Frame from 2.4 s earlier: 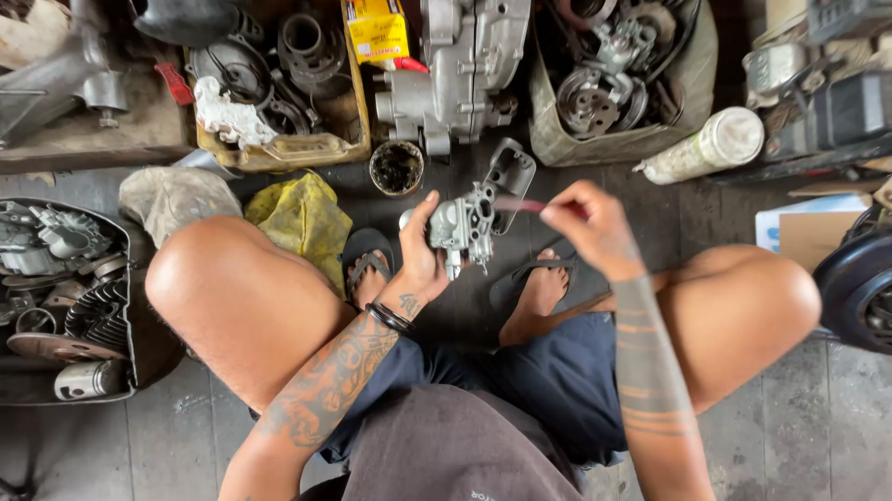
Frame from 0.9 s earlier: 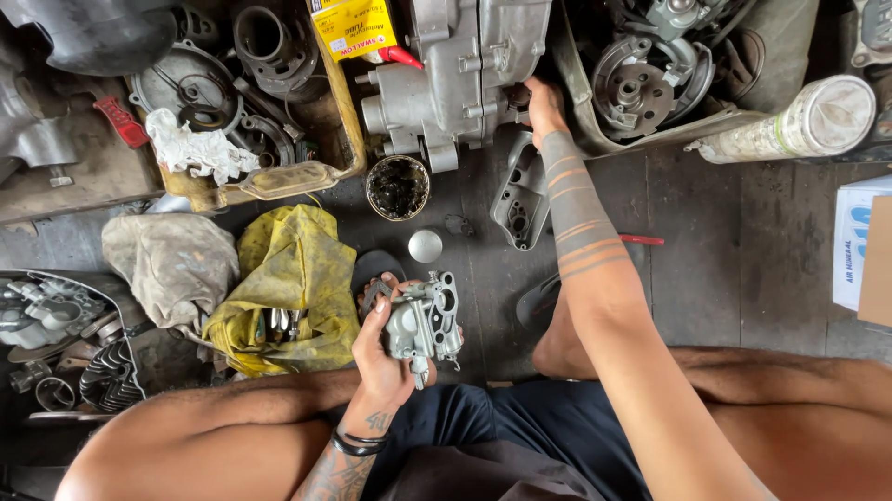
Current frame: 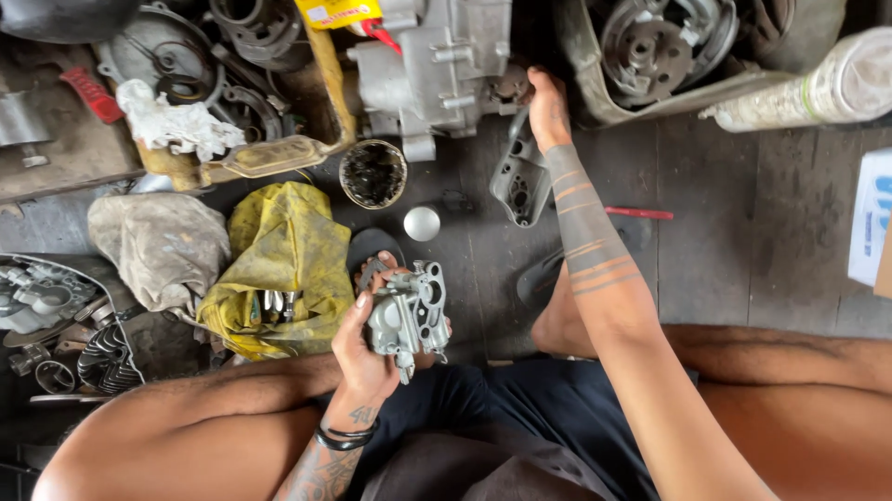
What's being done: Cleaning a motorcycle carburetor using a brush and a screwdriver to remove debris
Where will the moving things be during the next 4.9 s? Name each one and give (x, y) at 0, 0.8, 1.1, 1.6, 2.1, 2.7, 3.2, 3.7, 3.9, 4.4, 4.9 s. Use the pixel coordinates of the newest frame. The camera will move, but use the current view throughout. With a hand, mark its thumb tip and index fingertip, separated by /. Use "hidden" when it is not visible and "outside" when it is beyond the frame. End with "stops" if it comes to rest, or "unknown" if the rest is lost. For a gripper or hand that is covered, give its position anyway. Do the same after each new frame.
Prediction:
silver carburetor: (408, 319) (413, 312) (428, 320) (424, 313) (402, 317) (407, 305) (405, 302) stops
left hand: (365, 295)/(393, 254) (369, 290)/(401, 276) (390, 295)/(427, 263) (383, 285)/(421, 270) (358, 293)/(407, 282) (362, 282)/(398, 270) (358, 274)/(407, 262) (357, 276)/(405, 258) (356, 275)/(405, 258) (356, 270)/(391, 258) (353, 276)/(402, 269)
right hand: (538, 74)/(528, 73) (499, 139)/(512, 92) (497, 136)/(498, 97) (502, 111)/(491, 99) (465, 36)/(464, 30) (496, 32)/(496, 44) (503, 37)/(502, 43) (506, 28)/(496, 33) (503, 25)/(501, 33) (494, 21)/(494, 25) (502, 23)/(504, 28)

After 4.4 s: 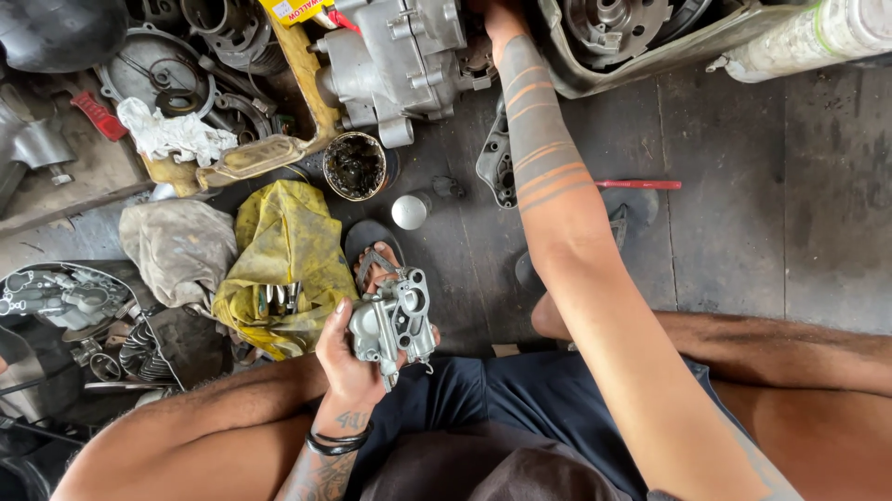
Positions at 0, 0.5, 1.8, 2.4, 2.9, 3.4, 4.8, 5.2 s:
silver carburetor: (392, 323) (391, 329) (404, 338) (409, 343) (406, 342) (398, 348) (354, 440) (377, 401)
red-handled brush: (633, 184) (633, 184) (633, 184) (633, 184) (633, 184) (625, 192) outside (386, 462)
left hand: (341, 302)/(381, 282) (340, 306)/(392, 293) (357, 316)/(405, 297) (362, 320)/(405, 306) (360, 321)/(410, 297) (347, 322)/(385, 302) (282, 416)/(350, 417) (299, 376)/(382, 363)
right hand: (490, 3)/(492, 6) (498, 4)/(503, 8) (487, 71)/(501, 21) (505, 84)/(508, 43) (500, 85)/(504, 31) (651, 180)/(641, 165) (465, 464)/(450, 435) (488, 360)/(493, 344)

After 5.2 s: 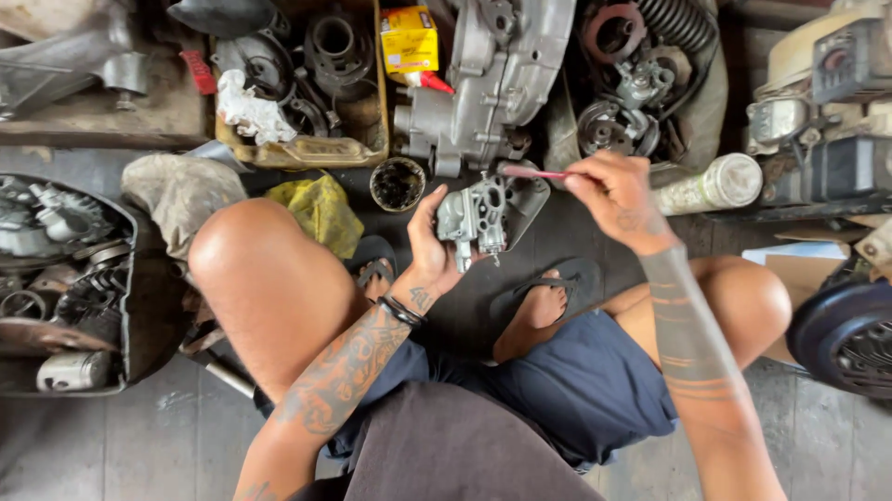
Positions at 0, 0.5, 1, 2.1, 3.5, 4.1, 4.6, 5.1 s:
silver carburetor: (472, 218) (483, 224) (489, 224) (481, 225) (479, 234) (486, 226) (489, 225) (482, 221)
red-handled brush: (544, 174) (569, 180) (580, 182) (565, 206) (543, 226) (564, 197) (558, 204) (538, 228)
left hand: (442, 179)/(485, 197) (456, 186)/(500, 198) (460, 188)/(502, 205) (455, 184)/(495, 200) (454, 193)/(496, 199) (458, 192)/(496, 198) (464, 192)/(496, 197) (487, 204)/(485, 195)
right hand: (564, 189)/(561, 190) (570, 189)/(571, 191) (576, 196)/(580, 199) (562, 203)/(567, 209) (560, 216)/(560, 220) (572, 205)/(577, 204) (581, 205)/(582, 204) (575, 236)/(578, 244)

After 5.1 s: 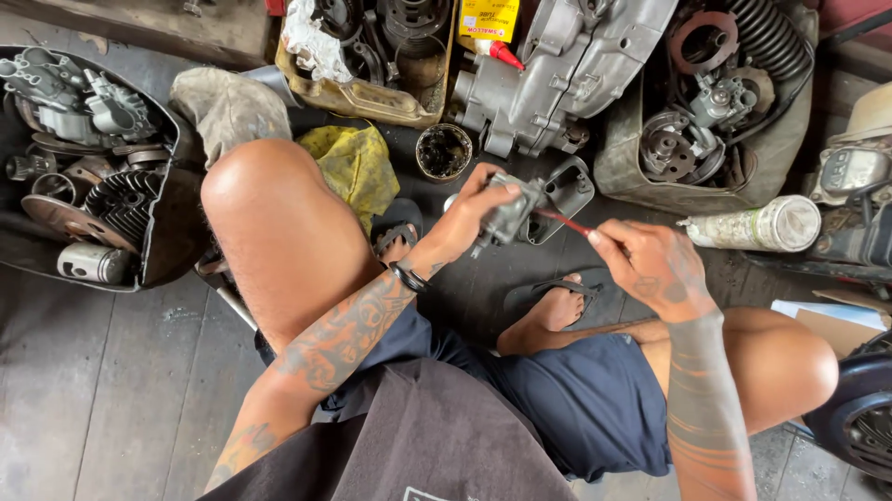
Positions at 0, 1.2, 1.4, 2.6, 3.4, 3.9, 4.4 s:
silver carburetor: (507, 209) (512, 198) (516, 200) (496, 187) (515, 211) stops
red-handled brush: (571, 225) (592, 221) (597, 230) (666, 192) (609, 184) (596, 181) (534, 237)
left hand: (517, 192)/(514, 182) (514, 187)/(517, 166) (520, 193)/(520, 173) (461, 152)/(516, 150) (489, 169)/(526, 177) (492, 169)/(528, 175) (482, 167)/(519, 176)
right hand: (603, 239)/(604, 247) (603, 235)/(602, 228) (603, 240)/(603, 232) (669, 212)/(666, 202) (621, 204)/(629, 199) (602, 199)/(611, 202) (564, 228)/(572, 227)

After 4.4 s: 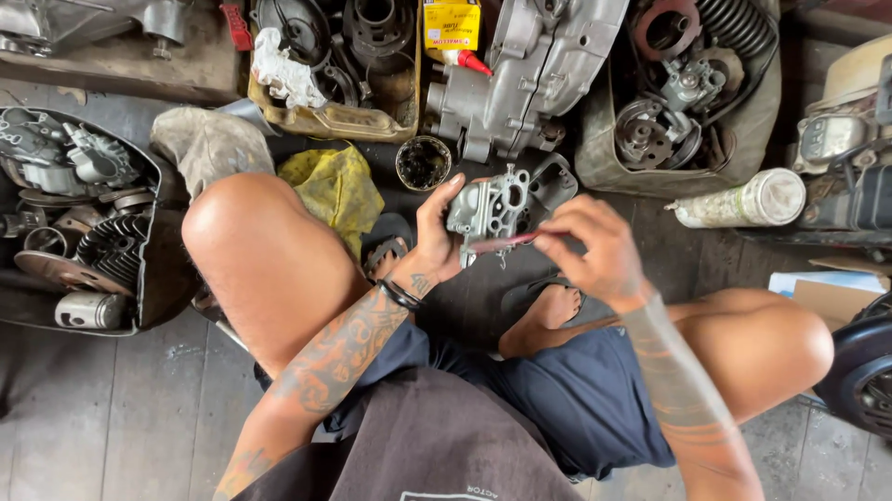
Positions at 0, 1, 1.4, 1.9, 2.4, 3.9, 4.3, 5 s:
silver carburetor: (489, 212) (488, 214) (486, 217) (486, 220) (488, 214) (485, 218) (473, 203) (474, 222)
red-handled brush: (516, 241) (574, 188) (526, 235) (544, 220) (574, 189) (534, 231) (561, 185) (555, 191)
left hand: (457, 177)/(495, 182) (456, 179)/(498, 184) (450, 182)/(490, 186) (455, 181)/(491, 186) (457, 178)/(497, 182) (451, 180)/(489, 187) (439, 169)/(479, 169) (445, 177)/(489, 177)
right hand: (544, 229)/(551, 227) (583, 201)/(590, 200) (559, 221)/(566, 220) (572, 212)/(579, 215) (586, 198)/(591, 201) (566, 224)/(574, 230) (576, 199)/(581, 202) (571, 196)/(579, 193)

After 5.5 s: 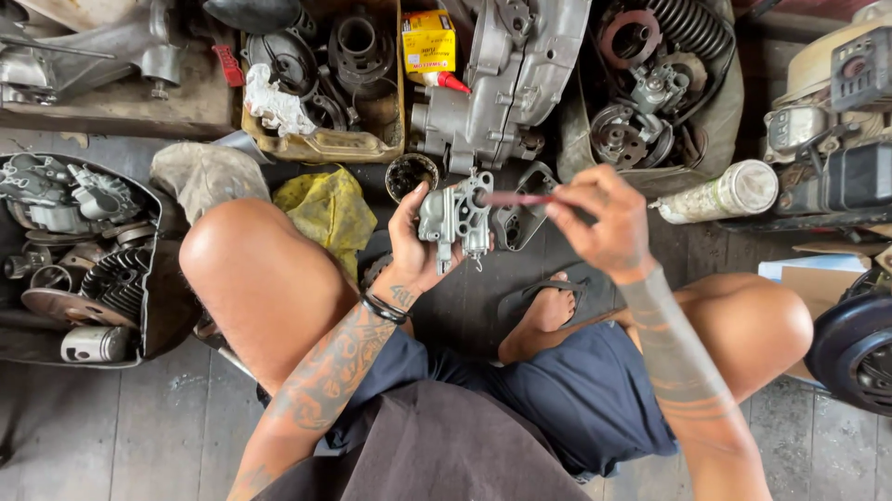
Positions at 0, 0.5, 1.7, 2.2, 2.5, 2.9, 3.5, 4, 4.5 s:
silver carburetor: (456, 220) (456, 219) (465, 240) (474, 218) (471, 211) (475, 210) (475, 212) (499, 225) (495, 230)
red-handled brush: (528, 199) (543, 190) (525, 217) (531, 214) (526, 212) (521, 214) (564, 201) (524, 215) (577, 202)
left hand: (422, 185)/(467, 186) (422, 186)/(468, 191) (449, 208)/(476, 199) (494, 240)/(463, 184) (497, 239)/(456, 180) (501, 244)/(456, 182) (504, 248)/(462, 187) (518, 259)/(485, 194) (518, 267)/(501, 200)
right hand: (542, 212)/(548, 205) (549, 206)/(556, 197) (547, 214)/(553, 204) (554, 212)/(558, 199) (538, 214)/(545, 206) (540, 212)/(546, 202) (573, 206)/(580, 192) (545, 216)/(551, 204) (588, 208)/(593, 193)

